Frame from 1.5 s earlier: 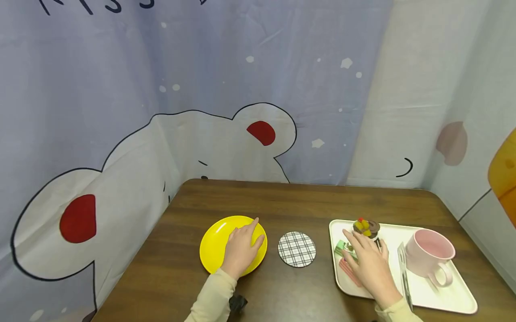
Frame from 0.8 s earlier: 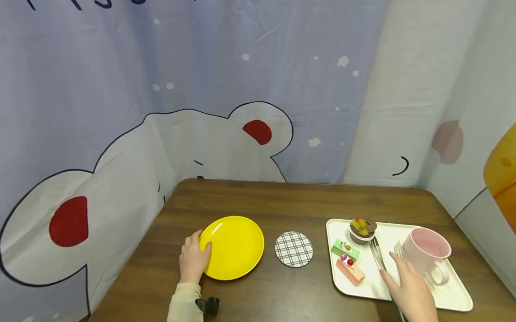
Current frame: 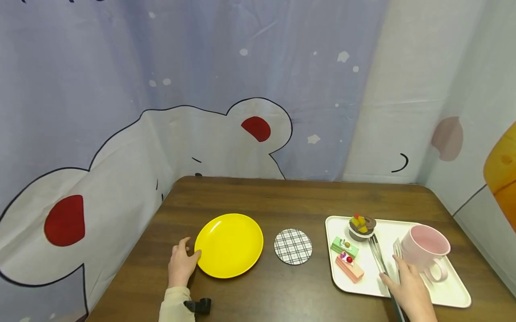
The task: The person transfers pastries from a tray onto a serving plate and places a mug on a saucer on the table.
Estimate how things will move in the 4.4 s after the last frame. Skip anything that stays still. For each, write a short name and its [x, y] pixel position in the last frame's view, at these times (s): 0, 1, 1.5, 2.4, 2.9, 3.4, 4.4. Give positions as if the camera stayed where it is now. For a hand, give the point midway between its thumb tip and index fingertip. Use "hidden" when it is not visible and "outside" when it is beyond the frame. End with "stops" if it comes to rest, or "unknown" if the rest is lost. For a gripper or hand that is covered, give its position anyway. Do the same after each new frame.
metal tongs: [389, 270] [399, 268] [404, 267] [388, 293] [386, 293] [381, 291] [345, 269]
pink cake slice: [349, 267] [349, 267] [349, 267] [349, 267] [349, 267] [349, 265] [315, 242]
right hand: [383, 262] [395, 266] [400, 268] [391, 303] [386, 301] [386, 299] [350, 275]

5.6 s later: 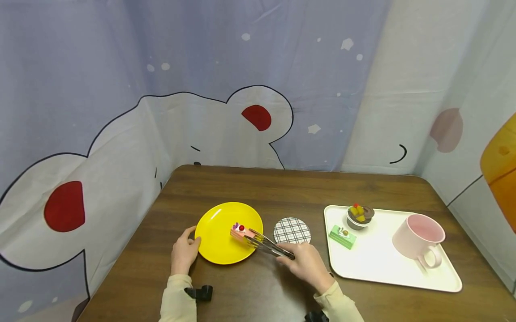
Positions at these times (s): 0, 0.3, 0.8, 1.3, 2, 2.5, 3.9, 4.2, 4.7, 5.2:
metal tongs: [270, 246] [265, 248] [262, 249] [266, 251] [282, 251] [308, 247] [370, 256] stops
pink cake slice: [244, 235] [237, 238] stops
right hand: [273, 251] [267, 253] [264, 253] [267, 254] [286, 254] [310, 254] [370, 264] stops

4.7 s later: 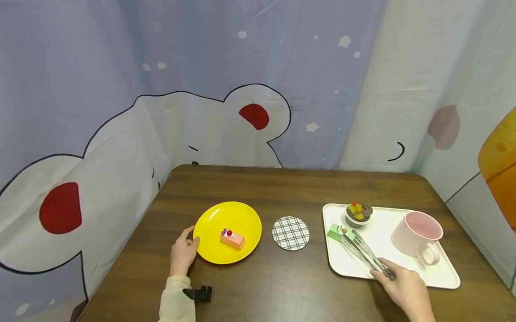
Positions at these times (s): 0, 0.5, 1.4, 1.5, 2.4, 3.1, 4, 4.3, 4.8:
metal tongs: [369, 257] [369, 255] [315, 240] [308, 241] [271, 234] [268, 235] [296, 237] [315, 239] [347, 249]
green cake slice: [341, 234] [342, 233] [285, 219] [279, 220] [244, 221] [241, 227] stops
right hand: [370, 262] [372, 263] [316, 247] [309, 246] [273, 238] [270, 239] [297, 241] [315, 244] [345, 254]

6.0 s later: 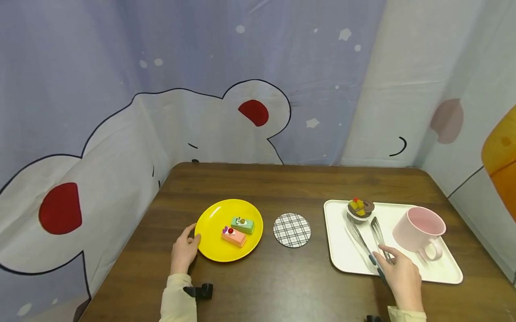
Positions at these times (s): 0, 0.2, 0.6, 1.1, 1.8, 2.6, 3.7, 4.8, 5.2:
metal tongs: [376, 250] [376, 246] [370, 234] [369, 235] [347, 229] [287, 225] [262, 226] [265, 225] [270, 225]
round chocolate fruit cake: [360, 209] [361, 209] [361, 209] [359, 208] [332, 201] [267, 203] [241, 209] stops
right hand: [374, 247] [373, 242] [366, 232] [362, 235] [339, 232] [282, 231] [259, 234] [261, 222] [269, 224]

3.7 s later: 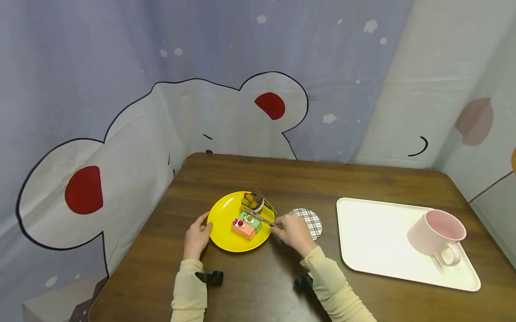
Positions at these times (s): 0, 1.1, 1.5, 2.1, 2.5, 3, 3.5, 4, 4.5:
metal tongs: [273, 220] [276, 219] [281, 220] [301, 226] [323, 229] [348, 236] [375, 240] [391, 246] [392, 249]
right hand: [270, 227] [273, 216] [280, 219] [300, 225] [320, 226] [342, 236] [367, 241] [384, 247] [386, 249]

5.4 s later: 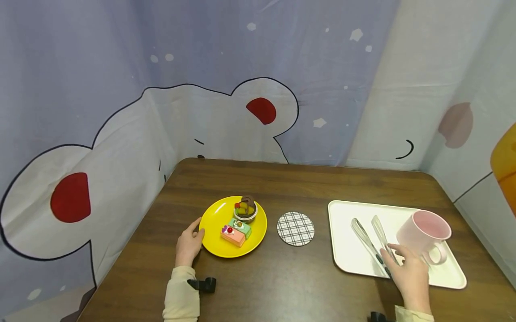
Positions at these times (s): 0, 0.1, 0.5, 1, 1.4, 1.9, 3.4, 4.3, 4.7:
pink mug: [423, 233] [423, 233] [423, 233] [424, 233] [423, 235] [422, 239] [417, 229] [367, 212] [345, 208]
right hand: [382, 246] [390, 242] [437, 242] [435, 245] [429, 250] [415, 252] [422, 245] [380, 228] [358, 222]

